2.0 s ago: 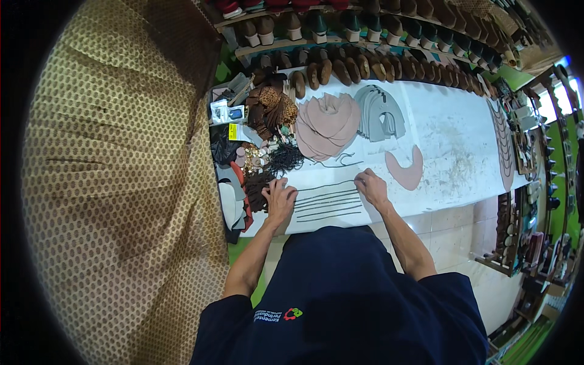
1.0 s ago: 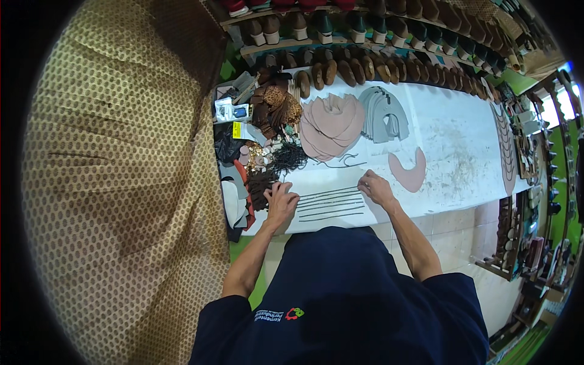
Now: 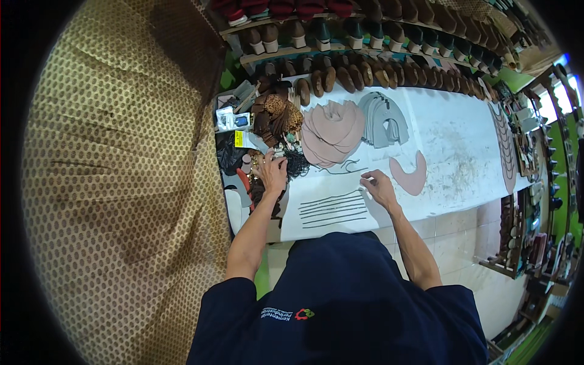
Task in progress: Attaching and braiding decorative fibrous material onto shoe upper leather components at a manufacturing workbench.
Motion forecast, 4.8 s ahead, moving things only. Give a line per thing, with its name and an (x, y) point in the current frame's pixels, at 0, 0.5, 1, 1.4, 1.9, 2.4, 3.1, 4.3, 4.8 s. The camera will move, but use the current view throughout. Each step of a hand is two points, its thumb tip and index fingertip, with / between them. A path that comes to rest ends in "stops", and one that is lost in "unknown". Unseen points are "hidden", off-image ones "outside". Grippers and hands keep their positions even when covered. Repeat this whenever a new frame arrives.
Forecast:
thin dark cord: hidden (274, 156) (293, 152) (347, 163) (351, 165) hidden hidden (349, 163) (349, 163)
thin dark cord: hidden hidden hidden hidden hidden (283, 151) (310, 169) (330, 191) (330, 191)
left hand: (286, 162)/(283, 157) (268, 146)/(264, 144) (289, 154)/(288, 150) (289, 169)/(285, 165) (289, 159)/(286, 156) (279, 145)/(274, 143) (294, 173)/(295, 171) (297, 203)/(297, 200) (301, 207)/(300, 204)
right hand: (362, 181)/(365, 177) (327, 162)/(329, 158) (299, 150)/(298, 148) (349, 158)/(348, 155) (356, 163)/(356, 158) (321, 147)/(321, 144) (322, 166)/(324, 167) (364, 189)/(366, 186) (363, 191)/(364, 190)

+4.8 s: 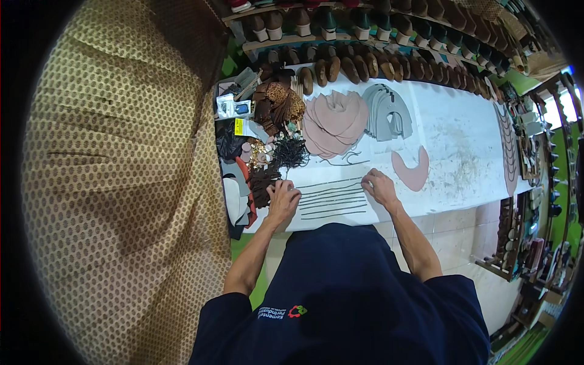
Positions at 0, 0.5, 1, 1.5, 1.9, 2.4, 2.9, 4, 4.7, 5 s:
left hand: (300, 198)/(299, 195) (297, 198)/(296, 196) (296, 191)/(295, 187) (295, 194)/(294, 190) (295, 195)/(293, 191) (290, 190)/(291, 181) (287, 189)/(288, 180) (287, 162)/(284, 157) (278, 122)/(277, 118) (274, 114)/(275, 107)
right hand: (364, 184)/(365, 183) (363, 185)/(364, 184) (362, 180)/(362, 177) (361, 180)/(362, 180) (364, 182)/(364, 181) (371, 199)/(372, 195) (370, 197)/(365, 193) (360, 175)/(357, 170) (288, 119)/(286, 109) (279, 111)/(281, 109)

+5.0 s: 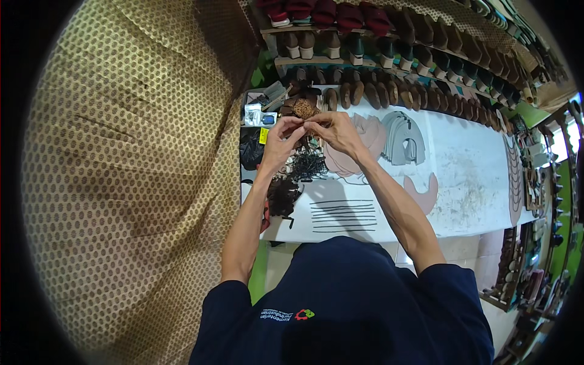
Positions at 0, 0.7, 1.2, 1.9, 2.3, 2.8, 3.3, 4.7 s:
thin dark cord: (305, 130) (343, 145) (374, 168) (373, 172) stops
thin dark cord: hidden hidden hidden (301, 159) (316, 144) (337, 158) (343, 194) (342, 196)
left hand: (304, 126)/(304, 120) (300, 168)/(298, 165) (307, 188)/(302, 185) (297, 156)/(295, 156) (312, 136)/(309, 136) (330, 161)/(330, 158) (319, 197)/(318, 196) (314, 169)/(309, 165)
right hand: (309, 124)/(310, 123) (345, 134)/(346, 131) (376, 167)/(379, 165) (372, 163)/(378, 167) (366, 153)/(369, 151) (345, 156)/(345, 153) (368, 192)/(369, 191) (371, 186)/(372, 185)

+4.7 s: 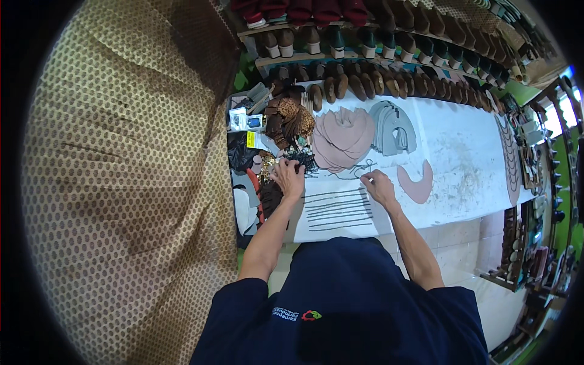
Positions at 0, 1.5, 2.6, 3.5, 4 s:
thin dark cord: hidden (321, 173) (380, 191) (414, 195) (416, 198)
left hand: (303, 168)/(297, 164) (295, 179)/(298, 175) (350, 181)/(349, 177) (392, 178)/(390, 171) (390, 179)/(390, 174)
right hand: (362, 179)/(363, 178) (341, 166)/(342, 168) (408, 201)/(407, 199) (438, 209)/(439, 209) (438, 209)/(439, 210)

